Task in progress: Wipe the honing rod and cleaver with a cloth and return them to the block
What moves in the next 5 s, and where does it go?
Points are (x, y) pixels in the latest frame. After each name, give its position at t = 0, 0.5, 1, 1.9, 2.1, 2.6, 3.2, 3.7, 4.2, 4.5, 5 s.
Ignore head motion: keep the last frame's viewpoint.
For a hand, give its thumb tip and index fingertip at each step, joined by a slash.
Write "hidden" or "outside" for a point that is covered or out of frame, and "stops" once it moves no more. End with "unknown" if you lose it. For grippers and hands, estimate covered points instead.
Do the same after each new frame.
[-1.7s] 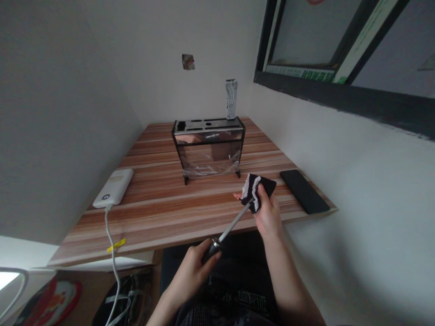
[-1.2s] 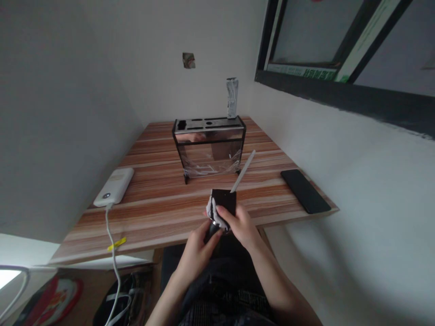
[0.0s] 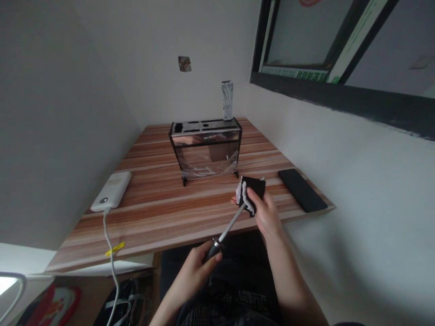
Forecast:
honing rod with black handle: (230, 225) (229, 229) (223, 202) (230, 213) (231, 218) (235, 231) (230, 211) (224, 202) (230, 205) (231, 220) (232, 231)
black cloth with white edging: (250, 194) (251, 193) (216, 209) (233, 203) (240, 199) (264, 190) (232, 202) (218, 210) (228, 206) (245, 197) (265, 191)
left hand: (223, 252)/(223, 256) (223, 256)/(222, 259) (222, 230)/(220, 234) (226, 239)/(225, 242) (225, 245)/(224, 248) (224, 260)/(219, 268) (226, 239)/(223, 244) (221, 231)/(221, 234) (224, 235)/(224, 235) (222, 247)/(221, 250) (221, 258)/(218, 265)
right hand: (248, 188)/(241, 189) (251, 185)/(243, 187) (212, 209)/(203, 209) (228, 198)/(222, 201) (237, 194)/(230, 195) (266, 181)/(259, 183) (230, 196)/(223, 200) (211, 212)/(203, 211) (223, 201)/(217, 204) (242, 192)/(235, 195) (265, 184)/(258, 186)

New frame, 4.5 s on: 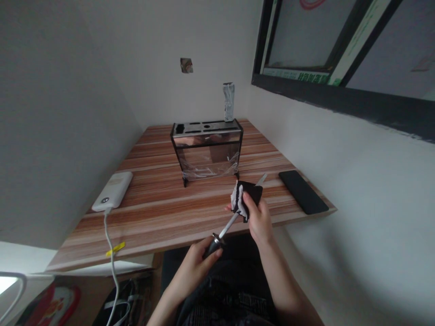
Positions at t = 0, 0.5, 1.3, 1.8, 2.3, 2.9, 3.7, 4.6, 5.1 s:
honing rod with black handle: (232, 221) (232, 232) (227, 202) (229, 204) (231, 226) (233, 231) (226, 205) (236, 230) (235, 230)
black cloth with white edging: (246, 198) (266, 192) (220, 210) (224, 211) (250, 197) (260, 193) (219, 213) (265, 194) (266, 194)
left hand: (222, 249)/(221, 252) (221, 259)/(218, 266) (223, 232)/(224, 234) (222, 236)/(224, 235) (221, 254)/(221, 258) (223, 257)/(220, 266) (222, 233)/(222, 235) (225, 258)/(222, 265) (219, 255)/(219, 258)
right hand: (243, 193)/(235, 196) (266, 185)/(259, 187) (214, 213)/(206, 210) (218, 210)/(211, 210) (249, 191)/(241, 193) (261, 185)/(251, 186) (212, 216)/(207, 212) (262, 187)/(257, 189) (266, 186)/(259, 189)

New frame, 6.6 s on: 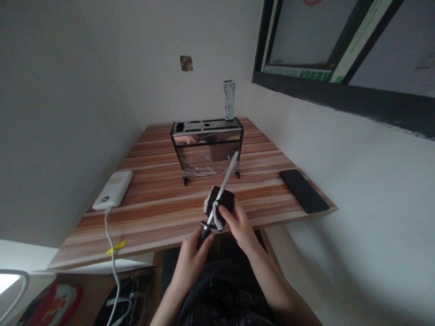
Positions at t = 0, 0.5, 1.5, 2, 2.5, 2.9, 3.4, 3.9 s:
honing rod with black handle: (217, 201) (220, 204) (222, 208) (221, 206) (221, 206) (224, 205) (232, 221) (235, 230)
black cloth with white edging: (220, 206) (216, 211) (218, 213) (214, 219) (215, 218) (217, 218) (242, 202) (264, 192)
left hand: (212, 234)/(212, 240) (216, 237)/(216, 248) (217, 243)/(216, 257) (217, 240)/(218, 253) (218, 239)/(217, 247) (220, 239)/(219, 247) (223, 250)/(218, 261) (225, 260)/(219, 272)
right hand: (219, 207)/(217, 198) (216, 211)/(212, 207) (221, 212)/(215, 210) (208, 225)/(206, 216) (207, 223)/(207, 213) (210, 221)/(208, 211) (239, 199)/(234, 196) (267, 184)/(261, 183)

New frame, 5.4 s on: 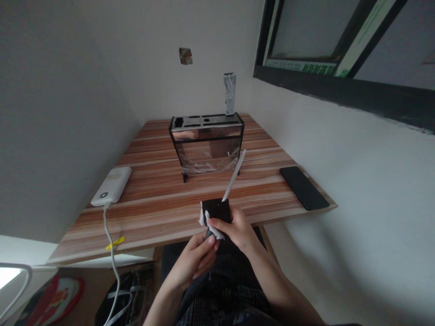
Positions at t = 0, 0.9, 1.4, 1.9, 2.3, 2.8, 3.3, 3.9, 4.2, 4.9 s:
honing rod with black handle: (222, 205) (229, 215) (232, 229) (231, 220) (224, 204) (225, 204) (228, 206) (232, 221) (233, 227) (230, 222)
black cloth with white edging: (216, 216) (236, 203) (265, 192) (246, 198) (217, 215) (219, 216) (225, 212) (249, 198) (264, 191) (249, 196)
left hand: (216, 236)/(215, 248) (220, 243)/(219, 257) (217, 257)/(216, 270) (219, 249)/(219, 262) (217, 234)/(217, 246) (217, 235)/(217, 247) (219, 236)/(218, 247) (219, 249)/(217, 260) (218, 255)/(217, 267) (219, 250)/(217, 262)
right hand: (208, 221)/(205, 213) (232, 201)/(228, 199) (268, 185)/(260, 184) (246, 191)/(237, 192) (210, 218)/(208, 214) (211, 220)/(208, 212) (218, 214)/(217, 211) (246, 196)/(245, 190) (263, 187)/(260, 184) (251, 189)/(243, 188)

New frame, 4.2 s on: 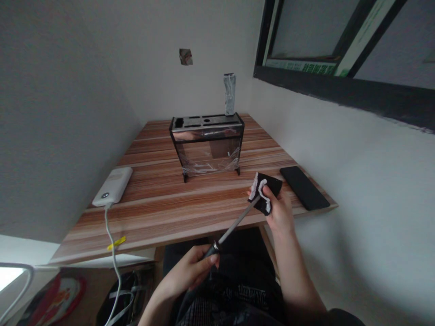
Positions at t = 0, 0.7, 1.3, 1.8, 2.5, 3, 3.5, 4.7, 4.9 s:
honing rod with black handle: (233, 227) (230, 222) (222, 205) (225, 207) (234, 222) (234, 226) (228, 212) (229, 210) (232, 217)
black cloth with white edging: (264, 191) (250, 196) (216, 215) (219, 217) (254, 195) (263, 188) (230, 206) (231, 208) (246, 199)
left hand: (219, 255)/(217, 266) (219, 250)/(218, 262) (217, 234)/(217, 246) (218, 238)/(217, 248) (222, 248)/(221, 260) (221, 254)/(220, 266) (220, 240)/(219, 251) (220, 240)/(217, 251) (220, 246)/(217, 258)
right hand: (263, 187)/(260, 183) (251, 189)/(243, 188) (209, 219)/(207, 215) (211, 221)/(211, 216) (253, 189)/(248, 189) (266, 182)/(261, 180) (227, 202)/(222, 204) (225, 207)/(225, 205) (241, 196)/(239, 195)

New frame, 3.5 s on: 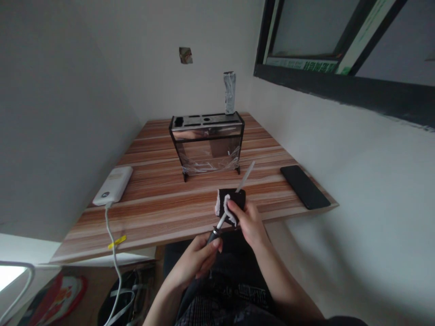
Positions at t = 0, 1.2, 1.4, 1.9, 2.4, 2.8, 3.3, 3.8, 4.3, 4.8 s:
honing rod with black handle: (228, 211) (229, 209) (232, 216) (233, 224) (225, 203) (221, 203) (225, 205) (235, 215) (235, 223) (221, 203)
black cloth with white edging: (230, 205) (231, 207) (246, 198) (263, 189) (223, 211) (217, 213) (221, 215) (248, 197) (264, 187) (216, 214)
left hand: (220, 239)/(219, 250) (220, 239)/(218, 250) (220, 245)/(217, 256) (220, 253)/(217, 264) (220, 233)/(219, 244) (218, 232)/(216, 243) (221, 235)/(219, 245) (224, 245)/(223, 256) (224, 253)/(223, 264) (219, 234)/(217, 243)
right hand: (227, 201)/(222, 203) (225, 207)/(225, 204) (241, 195)/(239, 194) (265, 183)/(259, 181) (217, 210)/(216, 210) (209, 217)/(209, 212) (213, 215)/(212, 212) (245, 191)/(241, 191) (268, 181)/(261, 179) (208, 218)/(208, 216)

